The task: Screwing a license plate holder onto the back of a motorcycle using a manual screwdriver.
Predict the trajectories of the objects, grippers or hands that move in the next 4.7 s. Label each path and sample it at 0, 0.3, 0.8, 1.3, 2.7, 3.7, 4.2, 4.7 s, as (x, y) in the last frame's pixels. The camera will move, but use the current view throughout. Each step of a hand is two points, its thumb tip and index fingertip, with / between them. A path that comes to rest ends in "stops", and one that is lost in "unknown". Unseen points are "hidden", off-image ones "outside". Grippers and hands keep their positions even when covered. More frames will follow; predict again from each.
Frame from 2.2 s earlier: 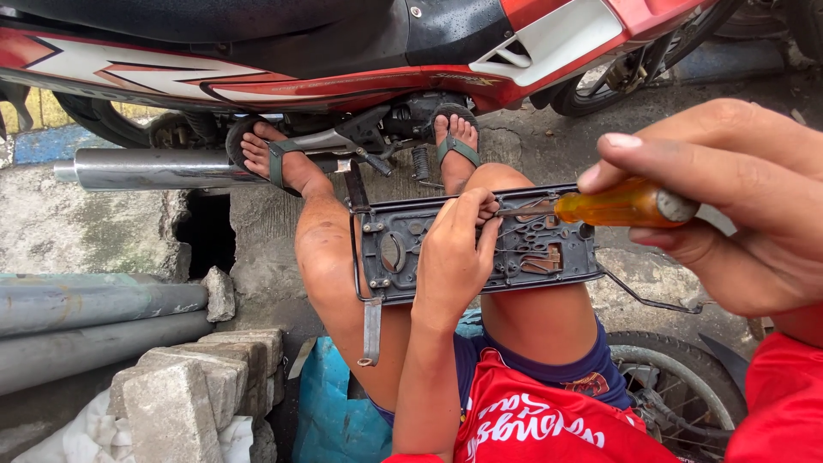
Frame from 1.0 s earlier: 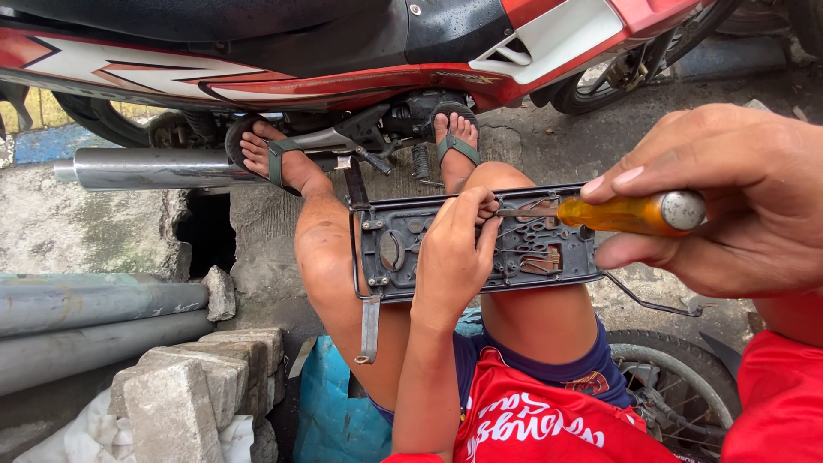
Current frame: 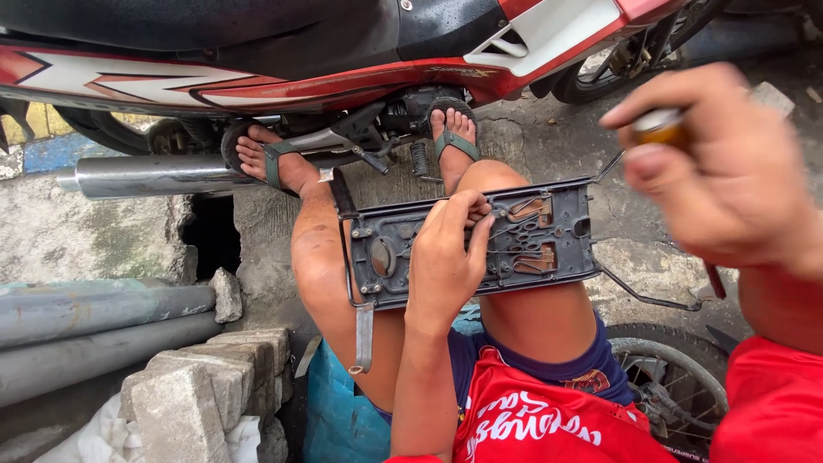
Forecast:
long screwdriver with amber handle: (678, 174) (644, 220) (631, 234) (628, 233) (629, 218) (590, 264) (537, 230) (536, 218)
right hand: (631, 150)/(622, 110) (560, 199)/(561, 145) (556, 198)/(555, 180) (553, 197)/(552, 179) (686, 249)/(655, 248) (651, 323)/(600, 333) (622, 278)/(590, 318) (644, 231)/(601, 229)

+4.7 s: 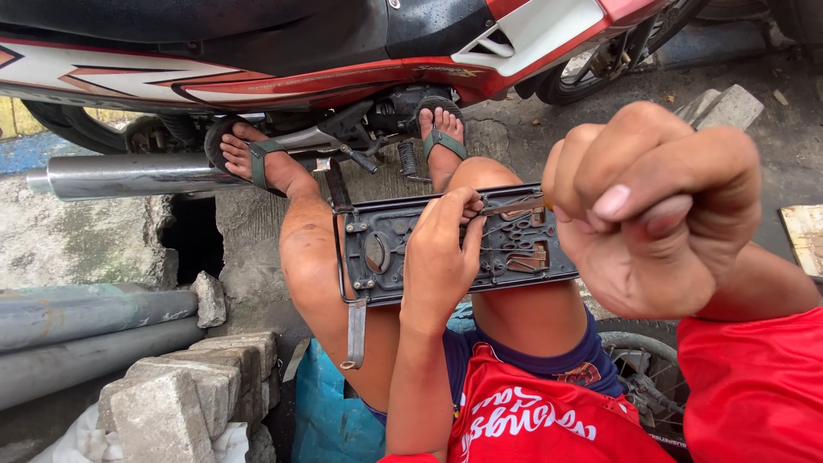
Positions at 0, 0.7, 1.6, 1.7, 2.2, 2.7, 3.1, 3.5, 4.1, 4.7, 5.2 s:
black perforated holder with metal brackets: (465, 243) (466, 245) (468, 246) (472, 244) (470, 239) (270, 108) (255, 71) (284, 89) (304, 61) (317, 44) (321, 48)
long screwdriver with amber handle: (540, 203) (648, 173) (647, 206) (654, 209) (690, 187) outside (402, 44) (387, 64) (403, 59) (408, 27) (419, 35)
left hand: (478, 219)/(478, 202) (477, 221)/(476, 206) (439, 291)/(427, 264) (433, 271)/(427, 242) (400, 279)/(407, 227) (203, 171)/(201, 102) (202, 87)/(196, 94) (240, 67)/(224, 73) (317, 100)/(310, 88) (298, 83)/(311, 71) (299, 92)/(303, 74)
right hand: (651, 212)/(605, 214) (555, 181)/(553, 138) (547, 212)/(549, 188) (545, 215)/(555, 186) (556, 191)/(587, 149) (383, 25)/outside (355, 65)/(359, 38) (348, 92)/(336, 63) (365, 75)/(368, 61) (362, 28)/(358, 13) (373, 24)/(366, 25)

